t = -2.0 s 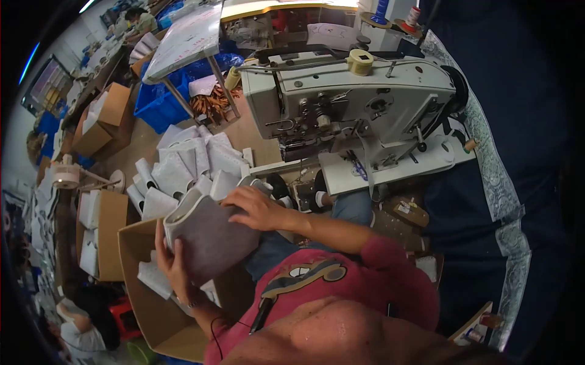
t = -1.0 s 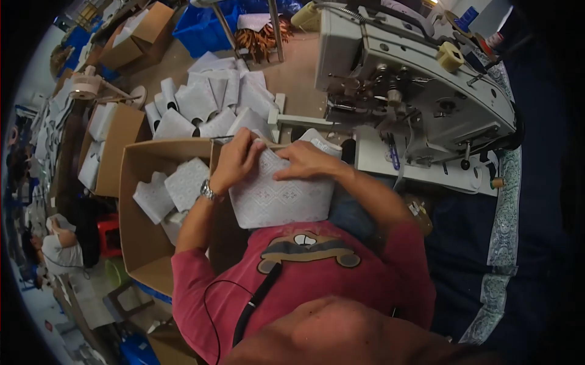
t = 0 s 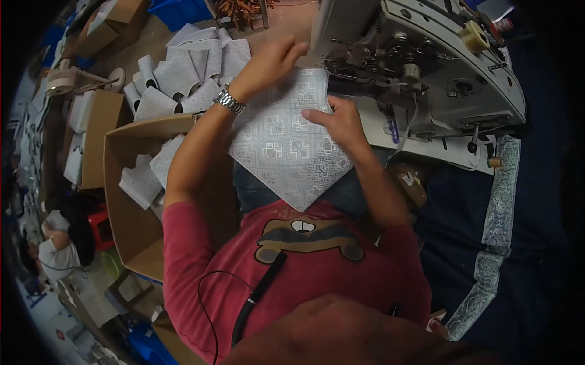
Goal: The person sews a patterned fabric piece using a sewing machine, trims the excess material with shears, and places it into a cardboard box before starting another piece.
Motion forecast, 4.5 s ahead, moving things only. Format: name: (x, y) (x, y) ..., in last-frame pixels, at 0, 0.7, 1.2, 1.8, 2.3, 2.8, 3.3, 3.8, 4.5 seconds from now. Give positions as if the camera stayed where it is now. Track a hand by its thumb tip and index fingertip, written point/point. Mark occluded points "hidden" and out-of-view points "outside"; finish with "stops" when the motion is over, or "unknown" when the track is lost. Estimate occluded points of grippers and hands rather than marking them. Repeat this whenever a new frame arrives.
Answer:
silver patterned fabric piece: (292, 141) (295, 141) (314, 137) (323, 144) (320, 126) (304, 113) (295, 94) (299, 85) (276, 83)
left hand: (301, 44)/(301, 53) (314, 63)/(304, 66) (318, 61)/(307, 69) (323, 63)/(321, 64) (320, 54)/(322, 47) (315, 34)/(318, 20) (339, 11)/outside (344, 8)/outside (321, 81)/(328, 56)
right hand: (307, 114)/(306, 107) (311, 105)/(311, 101) (384, 115)/(385, 105) (386, 128)/(355, 107) (370, 129)/(346, 105) (352, 136)/(328, 103) (329, 127)/(319, 97) (309, 105)/(311, 88) (281, 98)/(294, 88)

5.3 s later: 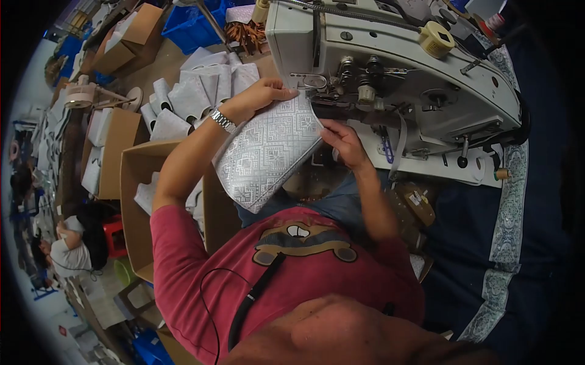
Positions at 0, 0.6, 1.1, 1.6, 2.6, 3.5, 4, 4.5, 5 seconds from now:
silver patterned fabric piece: (268, 151) (265, 134) (265, 121) (270, 127) (262, 125) (252, 114) (277, 172) (294, 170) (297, 169)
left hand: (296, 95)/(291, 101) (234, 102)/(245, 95) (205, 121)/(217, 104) (209, 98)/(229, 97) (209, 75)/(232, 77) (271, 67)/(271, 54) (303, 110)/(301, 93) (289, 102)/(291, 102) (291, 106)/(297, 109)
right hand: (322, 133)/(313, 122) (317, 125)/(307, 115) (316, 122)/(303, 116) (311, 116)/(294, 117) (311, 118)/(321, 129) (254, 154)/(258, 143) (341, 165)/(333, 154) (366, 147)/(342, 126) (363, 149)/(335, 127)

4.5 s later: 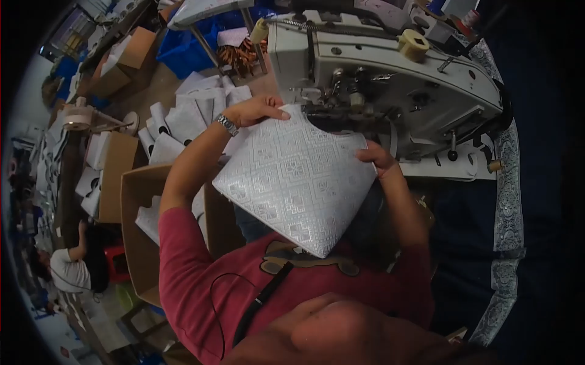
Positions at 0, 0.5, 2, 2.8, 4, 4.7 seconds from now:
silver patterned fabric piece: (294, 181) (297, 180) (278, 144) (277, 129) (262, 165) (271, 148)
left hand: (286, 117)/(288, 118) (287, 121)/(292, 124) (284, 62)/(284, 49) (302, 62)/(294, 49) (290, 114)/(283, 119) (252, 105)/(263, 101)
right hand: (360, 152)/(336, 136) (357, 155)/(330, 137) (311, 163)/(301, 139) (282, 148)/(288, 134) (314, 143)/(303, 132) (307, 137)/(301, 130)

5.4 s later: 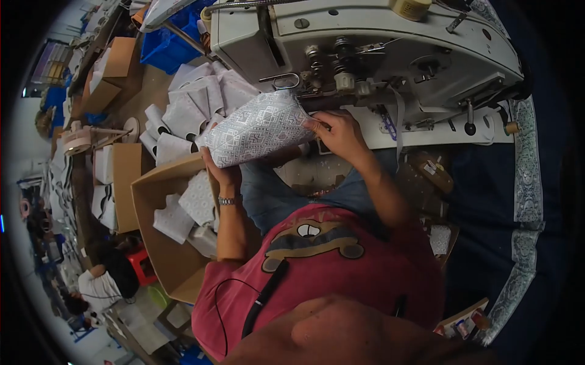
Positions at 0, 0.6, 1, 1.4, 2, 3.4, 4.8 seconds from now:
silver patterned fabric piece: (258, 130) (270, 137) (262, 137) (247, 131) stops
purple-handled shears: (388, 125) (388, 125) (388, 125) (388, 125) (360, 138) (323, 121) (319, 133)
left hand: (199, 147)/(216, 124) (203, 153)/(217, 130) (192, 124)/(215, 112) (195, 83)/(221, 85) (200, 78)/(224, 82) stops
right hand: (307, 123)/(313, 119) (342, 108)/(324, 119) (319, 122)/(317, 121) (350, 137)/(350, 134) (371, 139)/(370, 134) (319, 123)/(321, 121) (315, 115)/(308, 131)

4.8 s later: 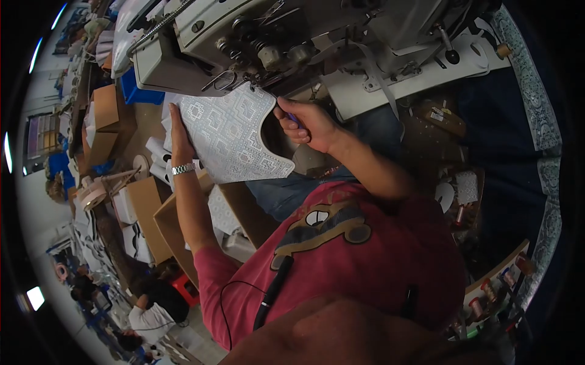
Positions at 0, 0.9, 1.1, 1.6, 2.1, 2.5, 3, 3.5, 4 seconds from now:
silver patterned fabric piece: (229, 134) (232, 133) (226, 136) (224, 130) (230, 134) (237, 149) stops
purple-handled shears: (289, 115) (355, 81) (367, 76) stops
left hand: (172, 103)/(195, 100) (174, 109)/(196, 103) (173, 107)/(194, 103) (179, 93)/(197, 91) (175, 107)/(191, 105) (176, 143)/(187, 136) (176, 149)/(186, 140) stops
right hand: (284, 99)/(281, 117) (329, 87)/(329, 79) (275, 100)/(275, 103) (269, 98)/(272, 104) (305, 117)/(307, 120) (348, 108)/(348, 111) unknown

